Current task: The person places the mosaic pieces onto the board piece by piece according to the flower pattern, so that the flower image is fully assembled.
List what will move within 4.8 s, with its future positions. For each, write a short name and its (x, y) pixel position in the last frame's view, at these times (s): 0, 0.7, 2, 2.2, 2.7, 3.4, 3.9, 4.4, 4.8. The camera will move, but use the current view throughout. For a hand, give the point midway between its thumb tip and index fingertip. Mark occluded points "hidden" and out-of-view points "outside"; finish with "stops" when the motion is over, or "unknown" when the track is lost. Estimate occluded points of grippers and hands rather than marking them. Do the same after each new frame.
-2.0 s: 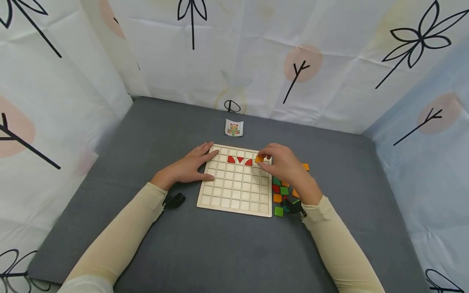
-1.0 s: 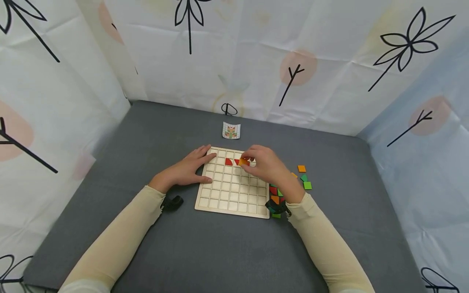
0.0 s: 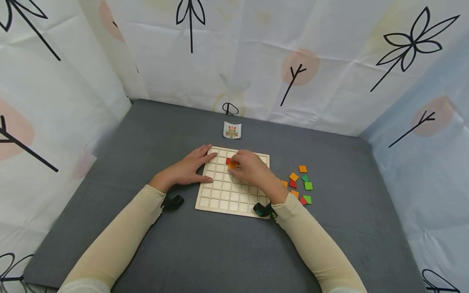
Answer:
right hand: (228, 169) (226, 170) (247, 164) (256, 163) (275, 164) (288, 170) (290, 177) (285, 185) (284, 186)

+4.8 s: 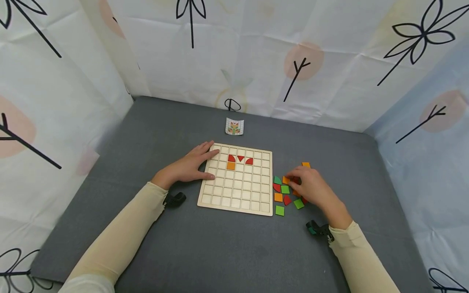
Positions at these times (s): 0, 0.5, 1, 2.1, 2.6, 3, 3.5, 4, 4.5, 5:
orange square tile: (286, 181) (286, 179) (286, 178) (282, 169) (278, 168) (270, 165) (262, 162) (255, 161) (248, 161) (245, 161)
right hand: (287, 183) (285, 182) (285, 182) (282, 173) (277, 172) (269, 168) (261, 165) (254, 164) (247, 164) (243, 164)

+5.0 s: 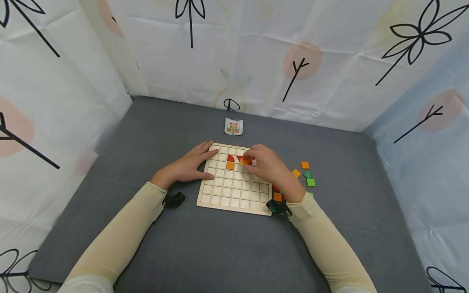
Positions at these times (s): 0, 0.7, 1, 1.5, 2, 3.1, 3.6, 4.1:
right hand: (242, 164) (237, 168) (237, 169) (237, 169) (244, 167) (282, 162) (295, 163) (299, 170)

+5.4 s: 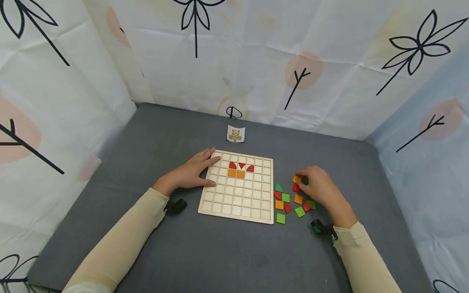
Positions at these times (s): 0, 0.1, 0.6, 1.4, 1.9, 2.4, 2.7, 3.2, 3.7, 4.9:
orange square tile: (297, 179) (297, 179) (295, 177) (289, 173) (284, 171) (277, 170) (272, 169) (268, 169) (264, 169) (252, 174)
right hand: (297, 182) (297, 182) (295, 180) (289, 176) (283, 175) (276, 174) (271, 173) (268, 173) (264, 172) (251, 176)

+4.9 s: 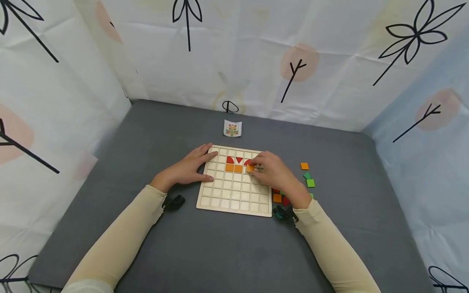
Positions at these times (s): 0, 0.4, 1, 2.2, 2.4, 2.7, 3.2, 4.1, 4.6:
right hand: (249, 170) (247, 170) (246, 170) (262, 168) (268, 164) (276, 161) (296, 158) (307, 163) (305, 167)

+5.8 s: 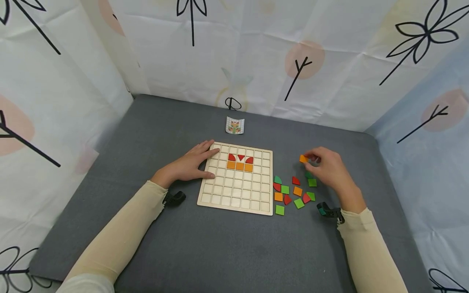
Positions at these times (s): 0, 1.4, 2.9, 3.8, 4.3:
orange square tile: (303, 159) (279, 160) (252, 163) (241, 172) (239, 174)
right hand: (305, 162) (280, 164) (252, 166) (241, 174) (239, 176)

